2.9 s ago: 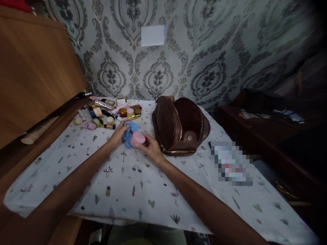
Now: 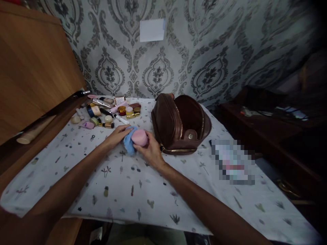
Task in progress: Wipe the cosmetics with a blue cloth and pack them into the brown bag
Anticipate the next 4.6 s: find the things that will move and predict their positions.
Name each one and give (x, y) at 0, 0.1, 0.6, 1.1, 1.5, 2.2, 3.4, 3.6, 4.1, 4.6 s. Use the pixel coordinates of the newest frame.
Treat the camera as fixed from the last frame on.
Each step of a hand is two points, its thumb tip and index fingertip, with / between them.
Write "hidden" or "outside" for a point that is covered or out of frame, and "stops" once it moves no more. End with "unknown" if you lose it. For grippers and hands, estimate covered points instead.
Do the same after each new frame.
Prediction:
blue cloth: (129, 140) (130, 136) (132, 136) (133, 137) (132, 138) (131, 136) (135, 134) (133, 134) (130, 147) hidden
pink jar: (139, 138) (141, 137) (144, 137) (142, 139) (142, 140) (141, 137) (143, 136) (142, 136) (140, 133) (169, 110)
left hand: (134, 129)/(132, 134) (134, 129)/(135, 131) (140, 136)/(133, 135) (141, 136)/(142, 130) (140, 138)/(142, 130) (135, 127)/(138, 130) (143, 145)/(140, 127) (142, 145)/(139, 130) (140, 144)/(135, 143) unknown
right hand: (133, 144)/(140, 131) (134, 144)/(140, 131) (137, 140)/(140, 132) (135, 145)/(141, 129) (134, 146)/(142, 133) (138, 139)/(141, 131) (142, 136)/(144, 133) (139, 139)/(143, 132) (136, 142)/(142, 126) (164, 118)/(171, 98)

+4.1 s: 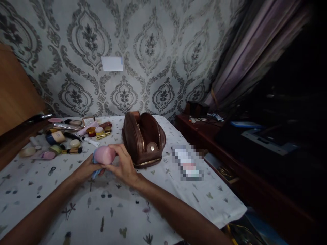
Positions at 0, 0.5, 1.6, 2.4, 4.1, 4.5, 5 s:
blue cloth: (97, 171) hidden (127, 147) (127, 147) hidden (107, 121) (108, 126)
pink jar: (104, 155) (121, 132) hidden hidden (142, 134) stops
right hand: (101, 165)/(106, 147) (119, 139)/(125, 121) (136, 134)/(139, 131) (135, 135)/(137, 133) (111, 170)/(105, 169) stops

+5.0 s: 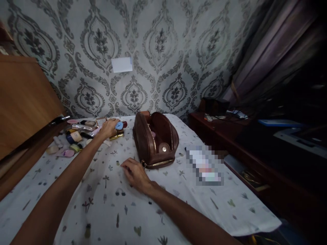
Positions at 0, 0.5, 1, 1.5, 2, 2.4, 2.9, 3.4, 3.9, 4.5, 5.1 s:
blue cloth: (119, 126) (122, 134) (126, 141) (113, 151) (116, 167) (120, 159) (113, 151) (110, 152) (109, 154) (104, 155) (106, 160)
dark red bottle with white cap: (124, 125) (124, 137) (120, 147) (114, 164) (113, 163) (113, 167) (109, 161) (109, 162) (106, 165) (100, 167) (96, 172)
left hand: (116, 128)/(120, 123) (117, 136)/(123, 131) (120, 145)/(127, 136) (119, 153)/(118, 148) (118, 162)/(117, 161) (114, 161)/(122, 156) (107, 155)/(115, 150) (105, 156)/(113, 149) (105, 157)/(113, 153) (102, 156)/(110, 153) (102, 159)/(111, 157)
right hand: (125, 169)/(119, 169) (125, 169)/(120, 168) (126, 167)/(120, 166) (129, 165)/(125, 154) (126, 167)/(126, 150) (119, 171)/(125, 149) (123, 168)/(125, 149) (125, 168)/(123, 157) (123, 169)/(122, 163) (122, 167)/(121, 162) (121, 167)/(119, 163)

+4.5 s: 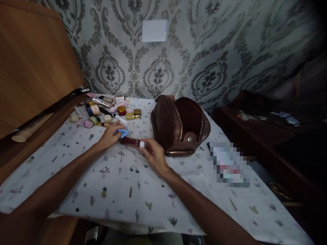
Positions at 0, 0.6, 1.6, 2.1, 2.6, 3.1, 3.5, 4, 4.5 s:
blue cloth: (123, 133) (124, 137) (135, 144) (135, 141) (132, 137) (138, 142) (132, 145) (129, 146) (126, 136)
dark red bottle with white cap: (132, 142) (131, 145) (134, 149) (135, 147) (142, 149) (144, 150) (142, 153) (141, 163) (137, 148)
left hand: (120, 133)/(128, 132) (121, 135)/(129, 136) (139, 151)/(136, 147) (140, 149)/(138, 141) (139, 141)/(133, 140) (138, 146)/(143, 139) (139, 142)/(130, 146) (136, 139)/(129, 144) (130, 129)/(126, 137)
right hand: (140, 148)/(140, 142) (140, 147)/(138, 143) (139, 148)/(138, 139) (141, 145)/(143, 137) (136, 151)/(136, 144) (139, 154)/(141, 154) (138, 157)/(137, 155) (143, 150)/(130, 162) (132, 155)/(136, 146)

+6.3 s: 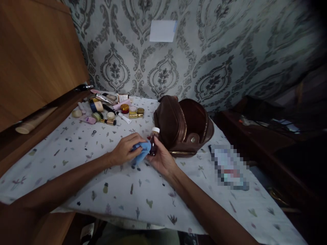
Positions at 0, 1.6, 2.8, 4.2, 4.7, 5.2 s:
blue cloth: (142, 151) (142, 140) (177, 109) (177, 108) (174, 108) (170, 109)
dark red bottle with white cap: (154, 142) (164, 139) (187, 108) (185, 109) stops
left hand: (142, 147)/(147, 145) (151, 136)/(148, 134) (178, 108)/(184, 109) (183, 107)/(186, 107) (179, 108)/(182, 106) (172, 107)/(177, 103)
right hand: (153, 136)/(149, 138) (176, 140)/(173, 131) (186, 105)/(183, 103) (181, 108)/(177, 102) unknown

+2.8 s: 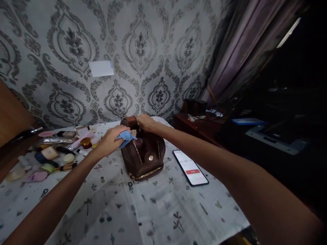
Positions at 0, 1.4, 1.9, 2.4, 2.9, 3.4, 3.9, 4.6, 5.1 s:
blue cloth: (126, 137) (125, 137) (122, 138) (119, 140) (70, 136) (81, 130) (78, 136) (85, 130) (83, 133)
left hand: (125, 137)/(133, 135) (128, 135)/(133, 133) (125, 137)/(130, 133) (119, 138)/(124, 132) (67, 141)/(74, 136) (77, 133)/(80, 125) (72, 139)/(79, 137) (86, 133)/(84, 131) (84, 133)/(83, 130)

